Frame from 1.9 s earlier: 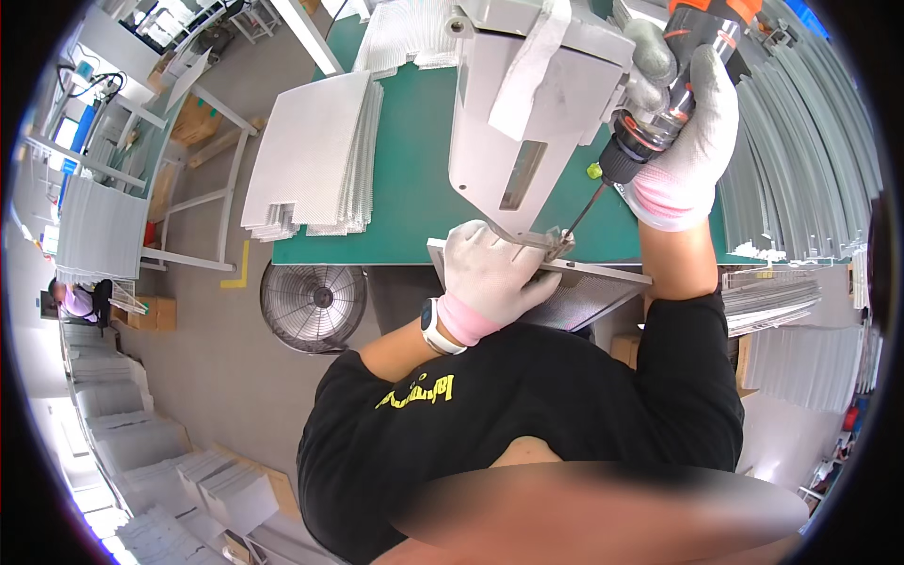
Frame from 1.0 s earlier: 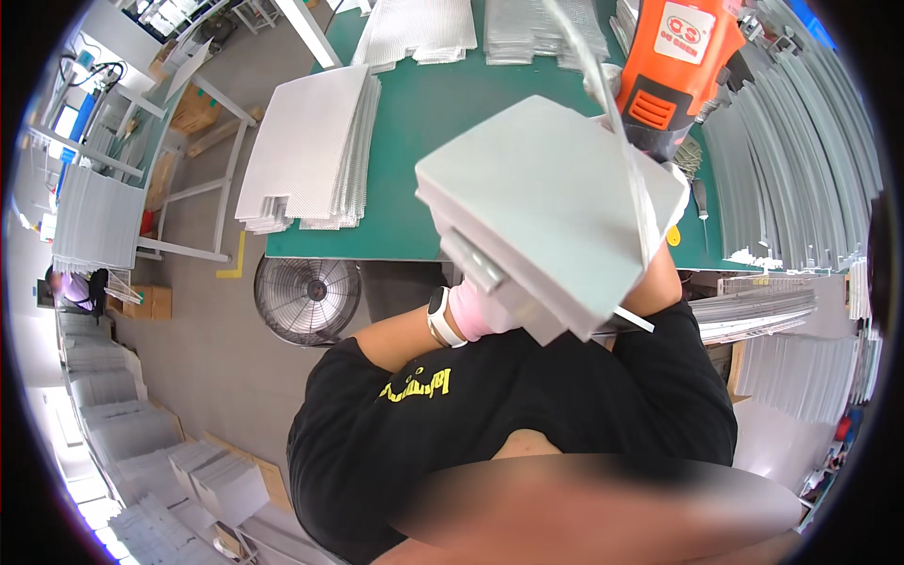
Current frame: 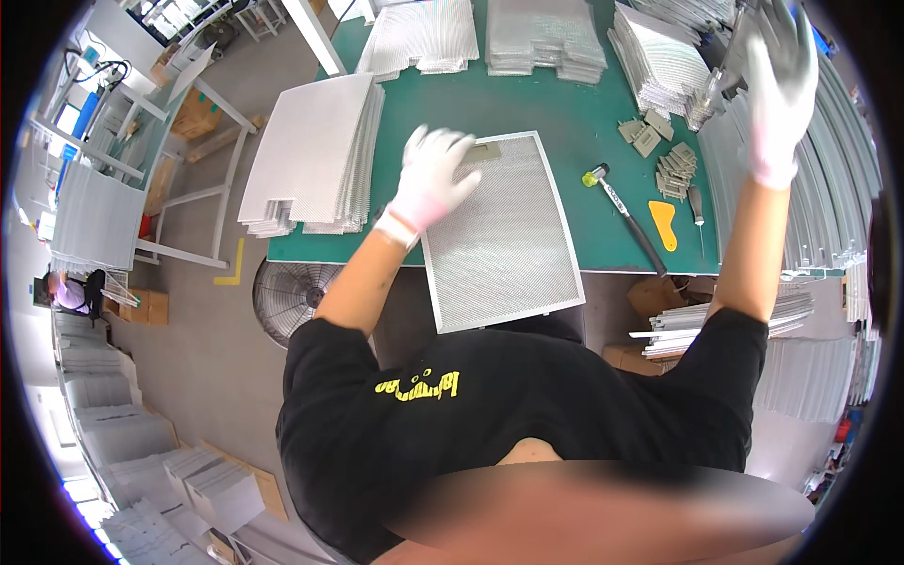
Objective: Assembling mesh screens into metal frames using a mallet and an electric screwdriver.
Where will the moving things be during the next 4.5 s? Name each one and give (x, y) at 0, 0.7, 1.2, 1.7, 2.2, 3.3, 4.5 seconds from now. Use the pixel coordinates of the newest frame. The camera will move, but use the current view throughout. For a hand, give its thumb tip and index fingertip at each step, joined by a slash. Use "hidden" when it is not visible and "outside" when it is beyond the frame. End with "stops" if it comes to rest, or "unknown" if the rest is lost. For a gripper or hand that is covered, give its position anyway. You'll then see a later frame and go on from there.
orange electric screwdriver with gray screw feeder: (734, 54) (703, 0) stops
metal-framed mesh filter: (501, 233) (493, 229) (488, 226) (488, 228) (491, 184) (490, 209) (869, 272)
mallet with yellow-green head and black grip: (626, 215) (574, 162) (542, 119) (452, 157) (474, 260) (605, 181) (613, 181)
left hand: (476, 173)/(470, 139) (448, 330)/(453, 320) (445, 328)/(448, 321) (445, 322)/(449, 316) (427, 300)/(428, 286) (477, 304)/(476, 292) (325, 212)/(295, 193)
right hand: (757, 30)/(775, 4) (580, 181)/(574, 150) (549, 151)/(547, 111) (474, 176)/(453, 151) (504, 273)/(474, 252) (601, 159)/(604, 136) unknown

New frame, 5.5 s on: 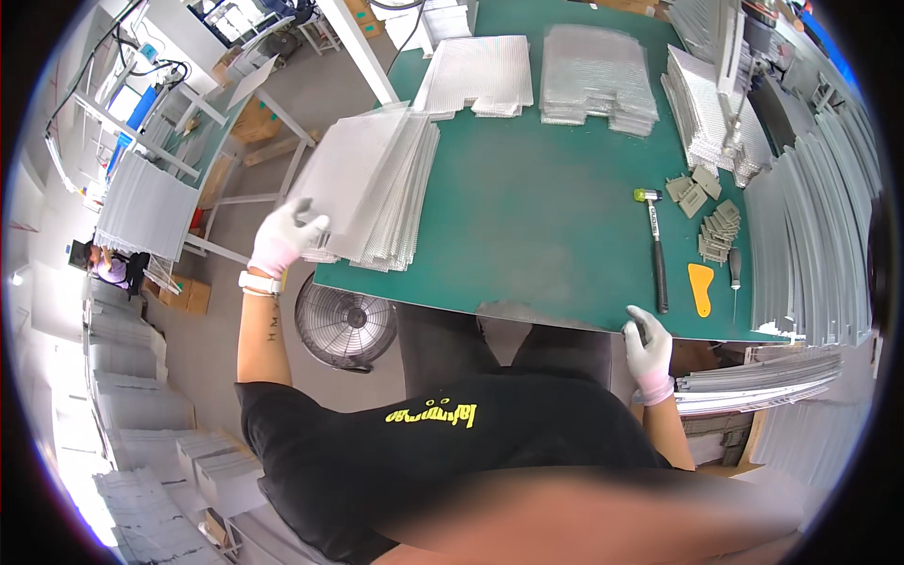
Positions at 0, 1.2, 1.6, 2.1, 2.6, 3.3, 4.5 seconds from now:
notched metal mesh sheet: (343, 177) (354, 175) (351, 178) (360, 183) (357, 181) (543, 233) (541, 240)
left hand: (326, 218)/(311, 202) (327, 241)/(315, 214) (313, 234)/(299, 214) (379, 236)/(357, 227) (365, 235)/(356, 236) (587, 348)/(564, 325) (415, 71)/(410, 71)
right hand: (630, 325)/(630, 312) (610, 330)/(608, 316) (609, 327)/(608, 314) (608, 326)/(607, 311) (606, 322)/(605, 309) (568, 241)/(565, 206) (561, 253)/(558, 220)

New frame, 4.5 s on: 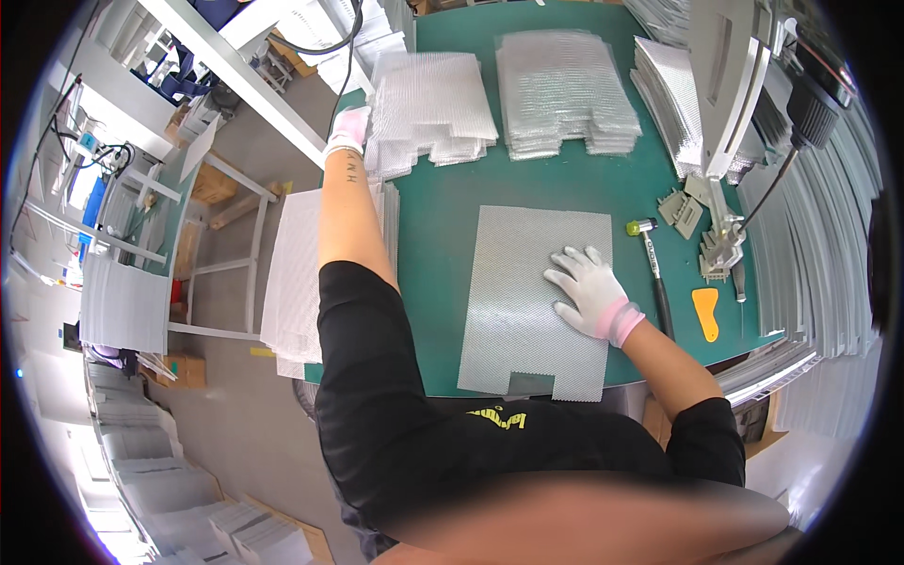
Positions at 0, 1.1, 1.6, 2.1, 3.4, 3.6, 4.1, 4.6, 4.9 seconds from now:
notched metal mesh sheet: (537, 299) (544, 299) (541, 301) (543, 299) (533, 326) stops
notched metal mesh sheet: (431, 110) (442, 111) (435, 113) (432, 113) (541, 304) (538, 312) stops
notched metal mesh sheet: (427, 110) (442, 109) (433, 111) (430, 113) (541, 292) (559, 261) (557, 247) (528, 258) (528, 271)
left hand: (371, 117)/(365, 116) (411, 141)/(390, 138) (404, 135)/(385, 130) (383, 109)/(377, 117) (473, 365)/(442, 330) (466, 353)/(452, 328) (483, 365)/(479, 328) (435, 350)/(429, 313) (475, 362)/(430, 320)
right hand: (560, 306)/(551, 271) (562, 308)/(556, 272) (561, 307)/(554, 272) (559, 306)/(552, 270) (612, 330)/(632, 276) (635, 316)/(659, 259) (644, 298)/(658, 244) (619, 319)/(636, 260) (606, 333)/(628, 278)

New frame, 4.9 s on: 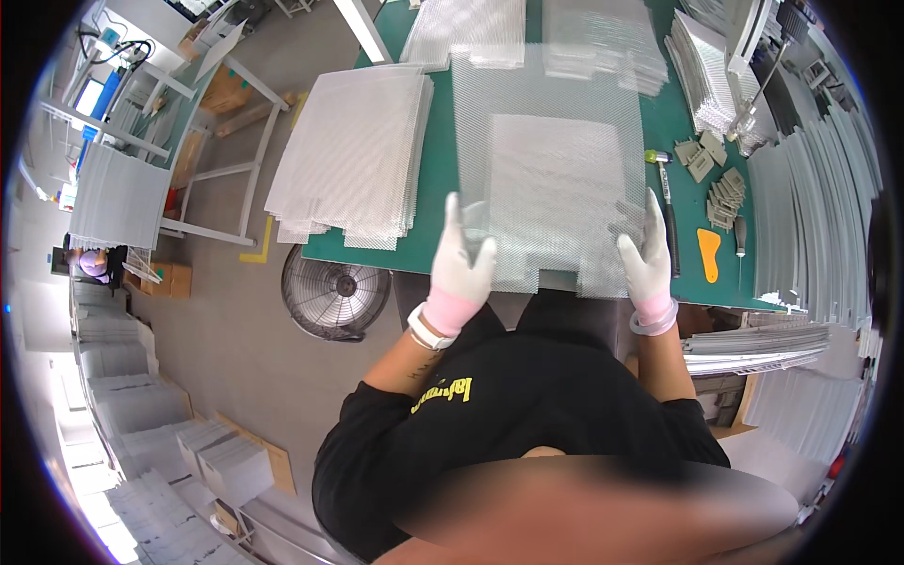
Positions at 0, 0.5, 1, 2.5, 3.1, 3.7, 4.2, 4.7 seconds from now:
notched metal mesh sheet: (552, 205) (552, 205) (554, 206) (560, 208) (562, 190) stops
notched metal mesh sheet: (548, 169) (333, 145) (340, 158) stops
left hand: (490, 244)/(449, 196) (266, 199)/(235, 181) (503, 261)/(482, 216) (507, 260)/(487, 220) (504, 255)/(501, 213) (508, 245)/(488, 194) (503, 258)/(488, 207) unknown
right hand: (620, 237)/(644, 190) (397, 185)/(423, 129) (604, 267)/(629, 226) (610, 265)/(626, 231) (637, 173)/(643, 154) (639, 48)/(648, 42) (652, 54)/(664, 53) (637, 54)/(658, 47)

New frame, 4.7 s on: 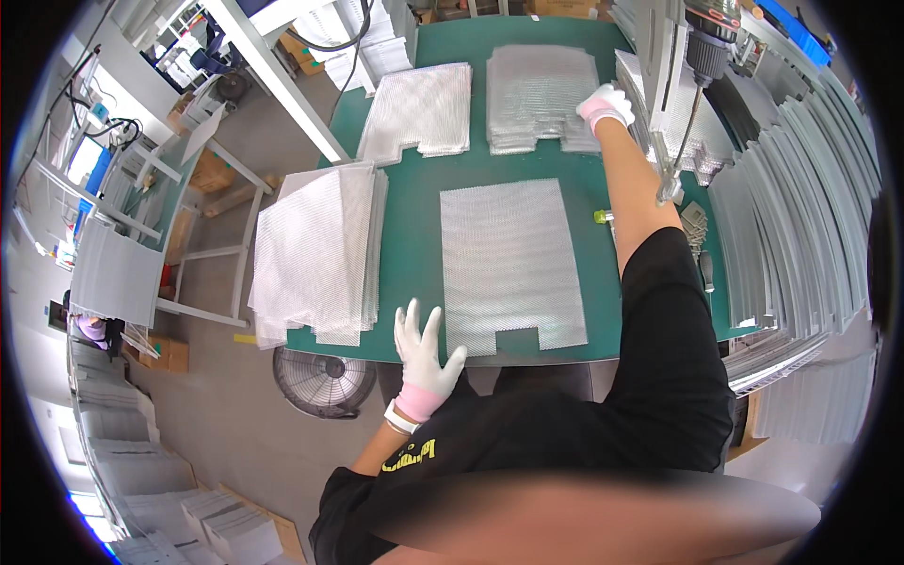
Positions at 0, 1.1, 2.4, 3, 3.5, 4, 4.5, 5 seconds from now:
notched metal mesh sheet: (309, 256) (309, 256) (309, 256) (309, 256) (312, 258) (315, 252) (277, 245) (499, 246)
notched gray metal mesh sheet: (544, 93) (499, 232) (513, 270) stops
right hand: (579, 109)/(601, 96) (591, 222)/(598, 178) unknown

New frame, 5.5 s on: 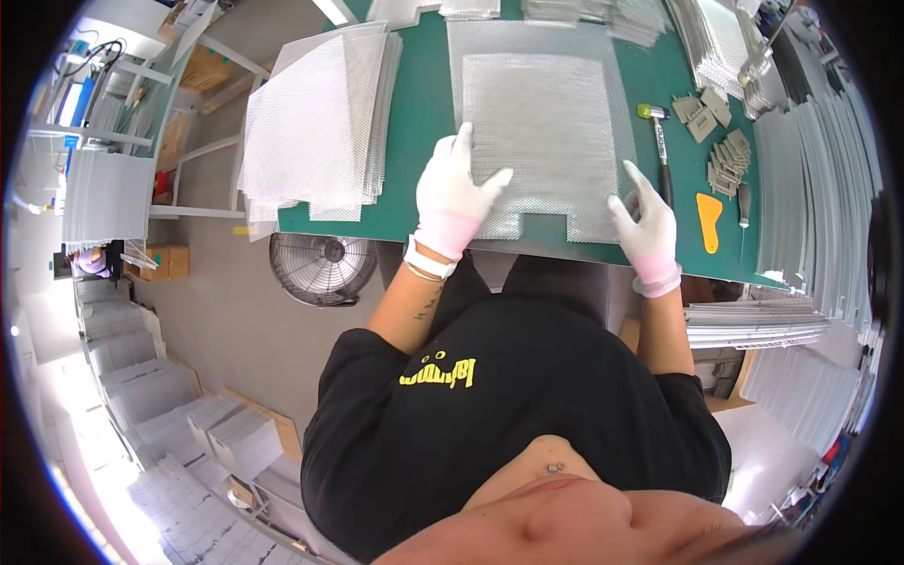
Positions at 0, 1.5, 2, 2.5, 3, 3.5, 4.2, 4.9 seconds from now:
notched coarse metal mesh sheet: (713, 40) (721, 41) (728, 50) (532, 85) (546, 133) (543, 134) (542, 135) (542, 166)
small gray plastic latch: (702, 126) (702, 126) (702, 126) (702, 126) (702, 126) (702, 126) (702, 126) (677, 145)
left hand: (505, 171)/(467, 125) (497, 176)/(479, 124) (513, 182)/(499, 139) (476, 144)/(460, 112) (511, 189)/(476, 138) (510, 188)/(475, 139) (502, 180)/(473, 134) (507, 297)/(517, 287)
right hand: (615, 197)/(629, 162) (731, 54)/(745, 61) (769, 50)/(792, 62) (612, 183)/(656, 126) (601, 194)/(625, 154) (598, 190)/(613, 161) (635, 158)/(641, 141) (696, 161)/(690, 141)

